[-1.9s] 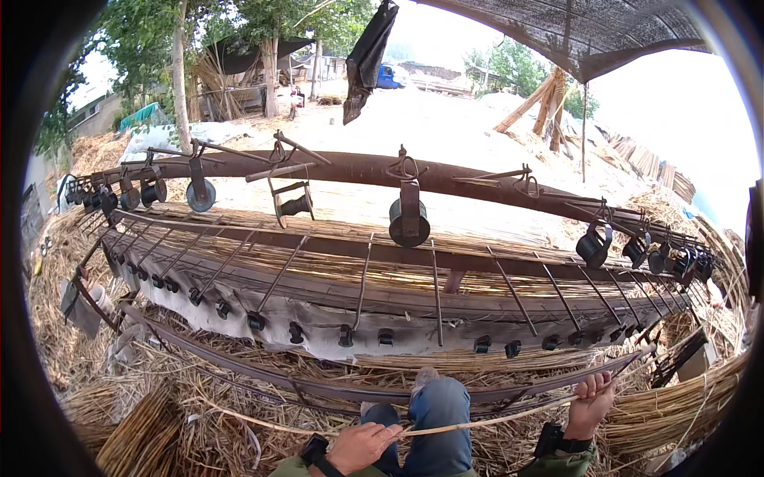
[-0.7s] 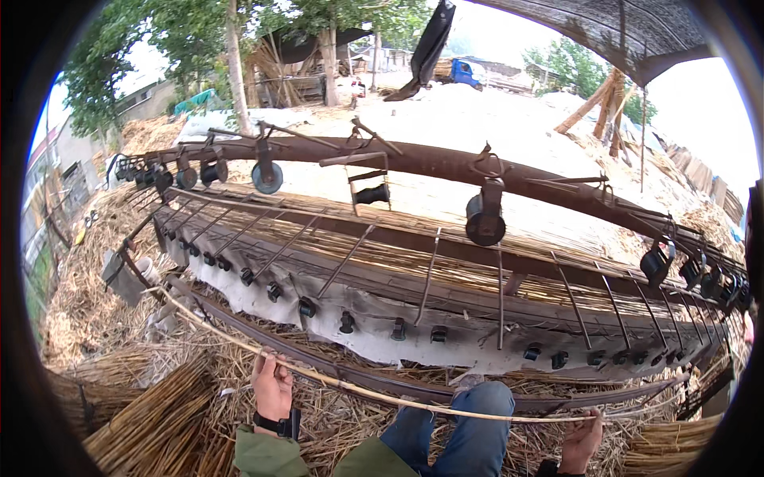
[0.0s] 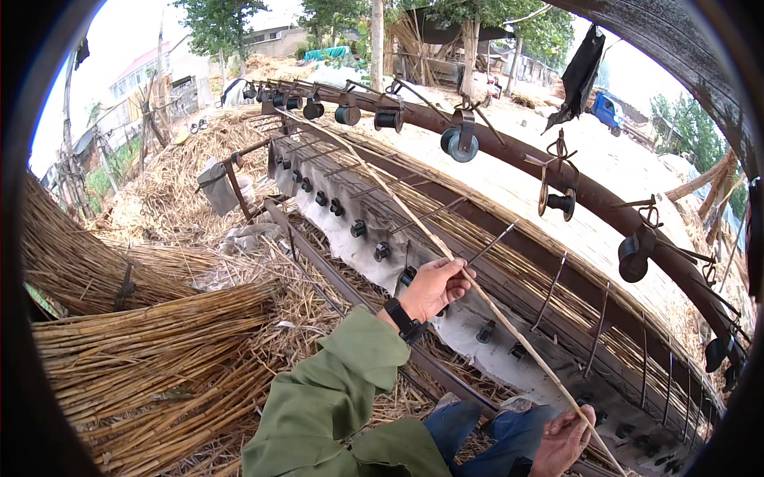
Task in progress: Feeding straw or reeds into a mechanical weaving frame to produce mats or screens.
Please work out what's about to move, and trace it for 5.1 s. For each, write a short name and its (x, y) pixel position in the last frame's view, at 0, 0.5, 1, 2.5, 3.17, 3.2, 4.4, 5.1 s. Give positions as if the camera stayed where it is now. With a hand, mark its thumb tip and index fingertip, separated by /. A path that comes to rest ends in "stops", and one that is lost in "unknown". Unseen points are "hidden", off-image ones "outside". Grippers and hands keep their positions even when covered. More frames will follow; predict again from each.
long single reed stalk: (483, 297) (514, 301) (552, 329) (574, 320) (610, 300) (610, 301) hidden hidden
left hand: (457, 261)/(464, 264) (463, 244)/(471, 250) (453, 229)/(453, 237) (468, 218)/(470, 225) (473, 202)/(475, 207) (474, 201)/(476, 206) (538, 325)/(553, 314) (538, 324)/(552, 315)
right hand: (597, 418)/(580, 406) (601, 421)/(596, 406) (527, 438)/(529, 430) (530, 439)/(528, 434) (535, 438)/(532, 433) (535, 437)/(532, 432) (633, 329)/(642, 322) (625, 335)/(632, 325)

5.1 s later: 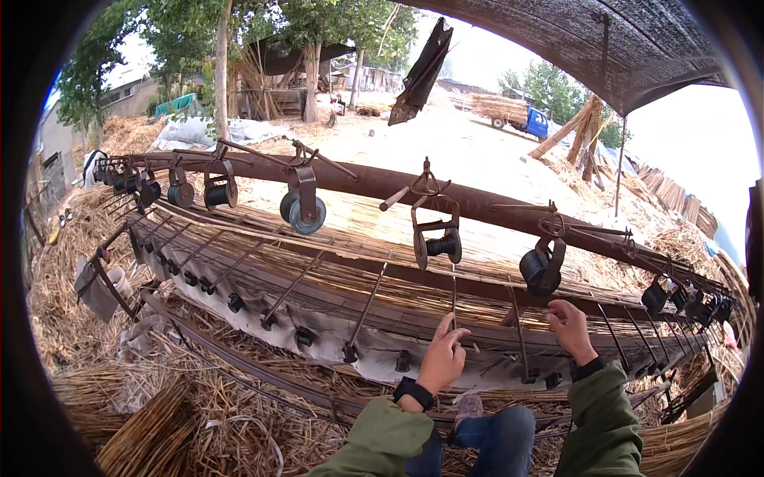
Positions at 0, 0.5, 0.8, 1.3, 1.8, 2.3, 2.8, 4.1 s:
left hand: (456, 347)/(466, 333) (443, 374)/(431, 343) (458, 436)/(460, 434) (469, 452)/(471, 449) (478, 469)/(478, 469) (456, 460)/(455, 459) outside (153, 447)/(143, 437)
right hand: (549, 317)/(552, 305) (479, 430)/(484, 421) (483, 432)/(488, 426) (461, 429)/(465, 422) (482, 421)/(484, 413) (487, 421)/(487, 415) (501, 385)/(493, 400) (489, 400)/(480, 406)

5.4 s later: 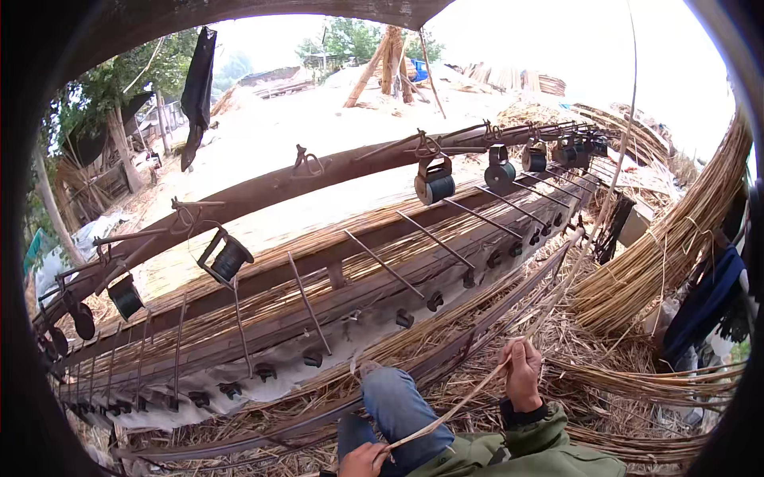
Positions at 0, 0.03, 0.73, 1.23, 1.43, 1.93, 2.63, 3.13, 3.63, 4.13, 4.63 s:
long single reed stalk: (497, 371) (499, 371) (234, 432) (211, 390) (212, 396) (355, 308) (353, 239) hidden hidden hidden hidden
left hand: (385, 456)/(384, 449) (383, 457)/(382, 450) (152, 438)/(150, 432) (185, 398)/(180, 386) (185, 404)/(180, 393) (209, 360)/(207, 349) (237, 306)/(228, 280) (334, 417)/(334, 408) (380, 444)/(380, 436) (405, 439)/(406, 432) (382, 436)/(383, 430)
right hand: (518, 341)/(506, 352) (517, 344)/(507, 354) (524, 315)/(514, 327) (383, 363)/(364, 365) (389, 361)/(372, 365) (375, 401)/(363, 403) (411, 435)/(406, 431) (408, 432)/(406, 428) (394, 441)/(394, 435) (407, 434)/(408, 434) (532, 408)/(528, 412)

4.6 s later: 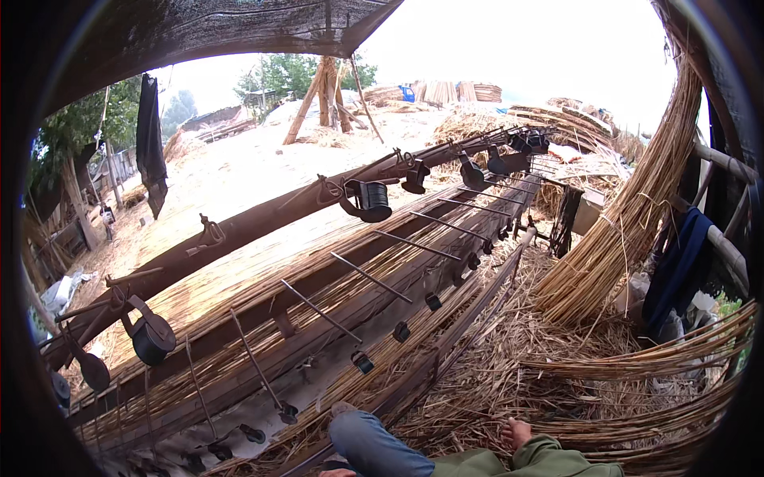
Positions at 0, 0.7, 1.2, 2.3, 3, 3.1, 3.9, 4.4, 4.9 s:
small bunch of reed stalks: hidden hidden hidden (278, 391) outside outside outside outside outside
broken thick reed piece: hidden hidden hidden (462, 402) (210, 428) (206, 425) (112, 398) hidden (199, 384)
left hand: outside/(352, 476) (365, 443)/(363, 435) (358, 450)/(359, 442) (338, 419)/(313, 399) outside outside outside outside outside
right hand: (510, 420)/(508, 424) (653, 376)/(654, 379) (596, 388)/(596, 390) (410, 435)/(412, 429) outside/(351, 474) outside/(352, 475) (383, 466)/(382, 461) (385, 464)/(373, 458) (388, 459)/(374, 457)

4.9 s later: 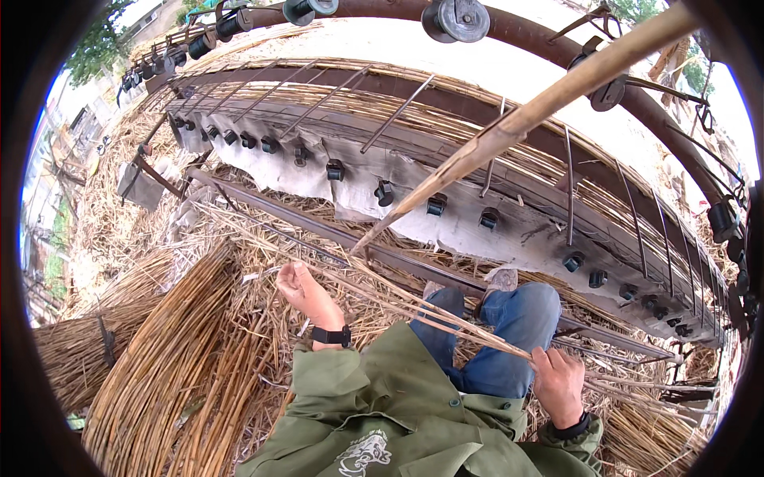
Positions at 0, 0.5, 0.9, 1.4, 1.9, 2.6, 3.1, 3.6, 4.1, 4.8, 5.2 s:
small bunch of reed stalks: (436, 317) (434, 330) (416, 336) (405, 326) (446, 319) (653, 271) (632, 261) (652, 270) (661, 280) (664, 284) (664, 274)
broken thick reed piece: (489, 143) (216, 137) (168, 167) hidden hidden hidden hidden hidden hidden hidden hidden
left hand: (298, 263)/(291, 260) (296, 228)/(303, 229) (283, 254)/(293, 259) (292, 248)/(279, 244) (325, 246)/(342, 241) (424, 167)/(435, 155) (404, 149)/(428, 158) (482, 176)/(494, 175) (467, 186)/(484, 194) (476, 190)/(494, 198) (481, 194)/(496, 205)
right hand: (538, 366)/(539, 354) (538, 375)/(540, 364) (523, 386)/(524, 378) (536, 375)/(529, 362) (543, 368)/(543, 357) (685, 291)/(690, 283) (663, 278)/(668, 273) (685, 293)/(688, 289) (698, 308)/(701, 305) (700, 311)/(703, 307) (690, 293)/(691, 290)

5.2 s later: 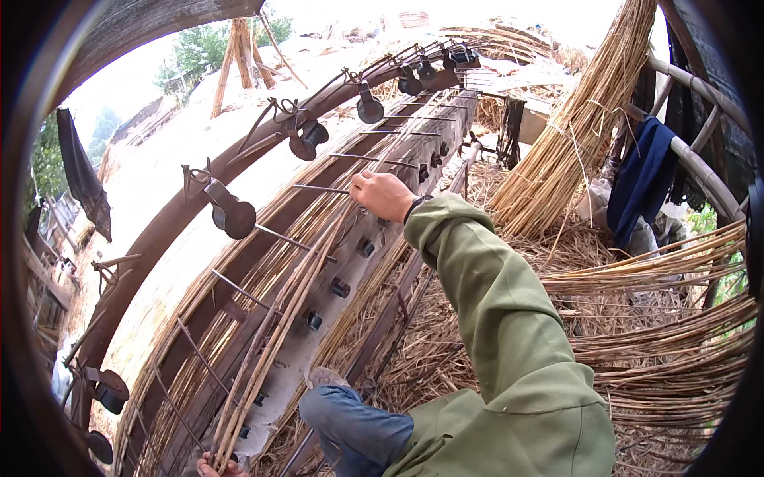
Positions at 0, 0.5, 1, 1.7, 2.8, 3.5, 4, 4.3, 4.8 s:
small bunch of reed stalks: (301, 280) (301, 275) (282, 304) (242, 415) (186, 465) (162, 439) (149, 430) (147, 440) (155, 429)
left hand: (198, 473)/(208, 459) (216, 439)/(221, 422) outside/(181, 461) unknown
right hand: (364, 196)/(362, 192) (343, 217)/(337, 213) (320, 248)/(318, 243) (324, 236)/(317, 232) (316, 208)/(304, 205) (277, 299)/(270, 279) (284, 292)/(280, 277) (278, 293)/(276, 279) (278, 293)/(274, 280)

